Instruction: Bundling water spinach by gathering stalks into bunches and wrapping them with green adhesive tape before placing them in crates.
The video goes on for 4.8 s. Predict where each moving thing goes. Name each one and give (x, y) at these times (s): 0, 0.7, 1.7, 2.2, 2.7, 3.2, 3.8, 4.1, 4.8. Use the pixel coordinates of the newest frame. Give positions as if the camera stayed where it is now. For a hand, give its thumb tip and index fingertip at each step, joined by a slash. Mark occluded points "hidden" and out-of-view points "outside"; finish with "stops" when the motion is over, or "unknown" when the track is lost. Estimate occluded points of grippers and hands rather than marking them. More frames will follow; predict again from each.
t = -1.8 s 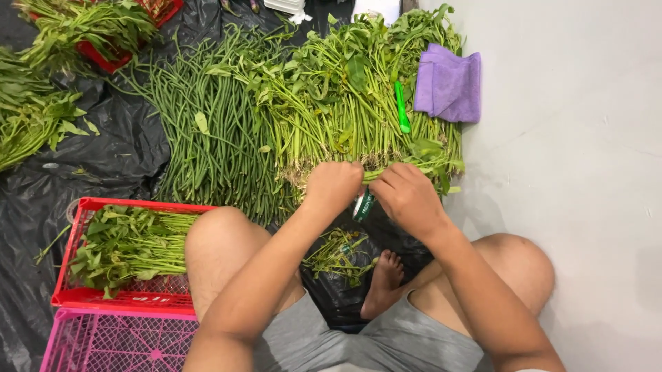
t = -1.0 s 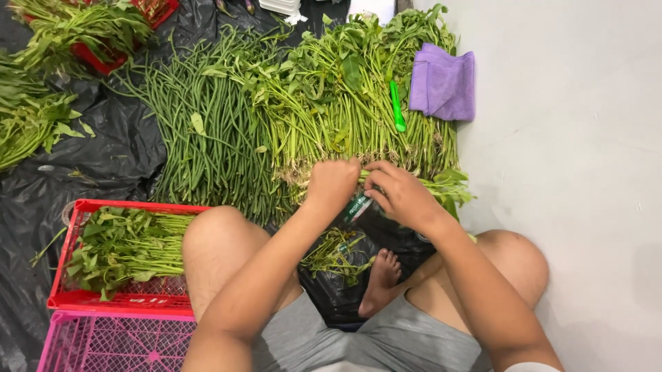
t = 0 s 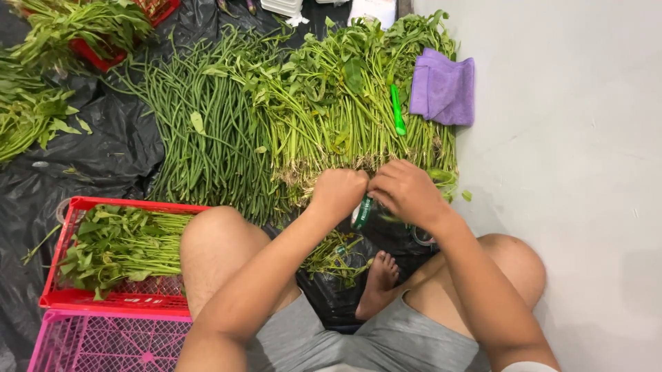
bunch of water spinach: (398, 202) (396, 212) (396, 148) (376, 124) (388, 152) (398, 200) (388, 191) (385, 193) (398, 192)
green printed tape roll: (362, 213) (368, 227) (357, 192) (359, 190) (351, 189) (367, 213) (363, 165) (359, 164) (371, 146)
left hand: (355, 179)/(355, 184) (352, 201)/(355, 193) (353, 158)/(345, 169) (330, 142)/(337, 160) (341, 157)/(347, 170) (373, 187)/(365, 203) (371, 214)/(353, 190) (358, 193)/(351, 192) (382, 203)/(357, 201)
right hand: (374, 189)/(375, 188) (371, 192)/(370, 189) (368, 199)/(364, 189) (358, 197)/(356, 219) (351, 203)/(352, 193) (366, 175)/(371, 176) (367, 163)/(369, 141) (362, 164)/(367, 140) (382, 140)/(391, 125)

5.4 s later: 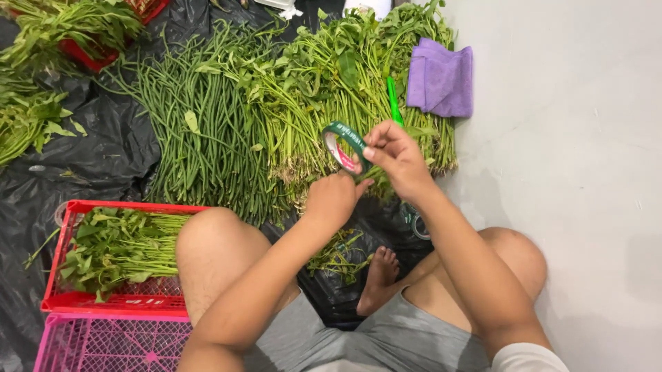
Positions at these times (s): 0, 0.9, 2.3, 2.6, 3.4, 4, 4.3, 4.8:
bunch of water spinach: (381, 178) (395, 144) (363, 102) (366, 107) (354, 97) (375, 141) (378, 148) (379, 148)
green printed tape roll: (345, 149) (373, 163) (341, 170) (341, 170) (331, 164) (336, 185) (340, 192) (341, 191)
bright green utility knife: (394, 102) (394, 102) (394, 102) (404, 107) (430, 119) (376, 179) stops
left hand: (370, 185)/(343, 190) (349, 173)/(354, 161) (321, 146)/(308, 143) (322, 151)/(313, 143) (315, 140)/(301, 134) (323, 167)/(318, 145) (328, 171)/(324, 149) (333, 171)/(326, 149)
right hand: (363, 150)/(372, 144) (403, 182)/(411, 178) (392, 141)/(401, 128) (418, 128)/(402, 118) (439, 130)/(438, 120) (401, 176)/(394, 168) (401, 173)/(395, 168) (403, 172)/(402, 168)

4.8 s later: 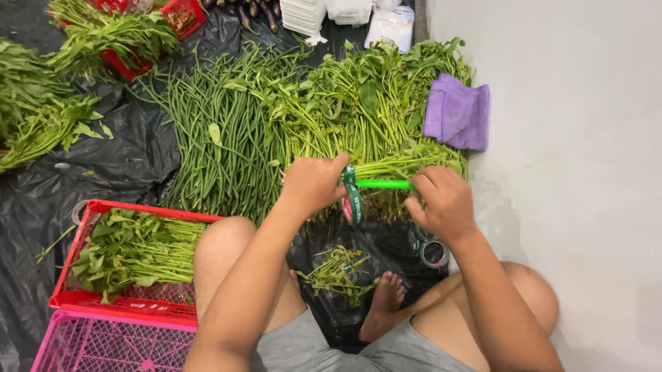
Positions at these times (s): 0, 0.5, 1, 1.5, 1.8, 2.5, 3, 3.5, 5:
bunch of water spinach: (391, 166) (392, 168) (392, 167) (398, 188) (398, 186) (401, 188) (401, 188) (402, 189) (407, 195)
green printed tape roll: (353, 205) (354, 207) (351, 204) (351, 215) (355, 215) (360, 220) (364, 223) (366, 226) (371, 228)
bright green utility knife: (387, 184) (385, 187) (386, 184) (439, 141) (411, 138) stops
left hand: (346, 185)/(341, 164) (349, 185)/(340, 168) (344, 185)/(339, 167) (347, 195)/(345, 176) (349, 198)/(345, 176) (353, 201)/(350, 181) (355, 206)/(353, 182) (357, 208)/(357, 179) (363, 210)/(360, 185)
right hand: (413, 188)/(413, 185) (411, 188)/(409, 183) (412, 188)/(413, 184) (453, 157)/(450, 148) (436, 139)/(447, 117) (368, 196)/(361, 188) (368, 193)/(365, 189) (368, 198)/(362, 195) (370, 199)/(372, 190)

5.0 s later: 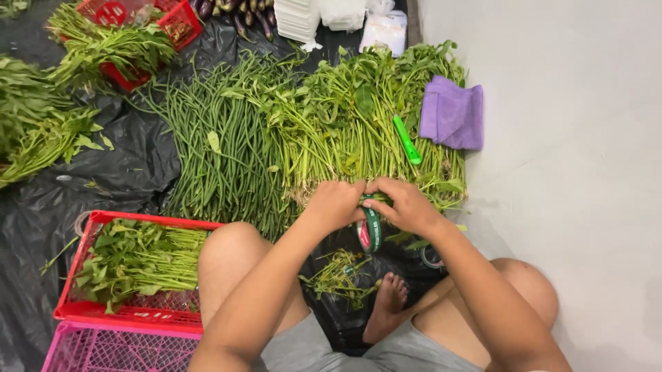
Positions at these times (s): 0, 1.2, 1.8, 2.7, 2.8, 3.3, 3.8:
bunch of water spinach: (403, 196) (408, 181) (373, 127) (303, 87) (304, 92) (329, 101) (271, 141)
green printed tape roll: (368, 230) (363, 222) (358, 200) (418, 126) stops
left hand: (361, 213)/(357, 189) (353, 203)/(345, 177) (333, 165)/(335, 153) (294, 129)/(313, 138) (298, 129)/(316, 138) (345, 139)/(364, 138) (286, 130)/(295, 151)
right hand: (367, 202)/(368, 193) (363, 201)/(364, 182) (371, 202)/(372, 183) (355, 181)/(368, 161) (348, 189)/(354, 166) (360, 186)/(363, 157) (330, 204)/(332, 175)

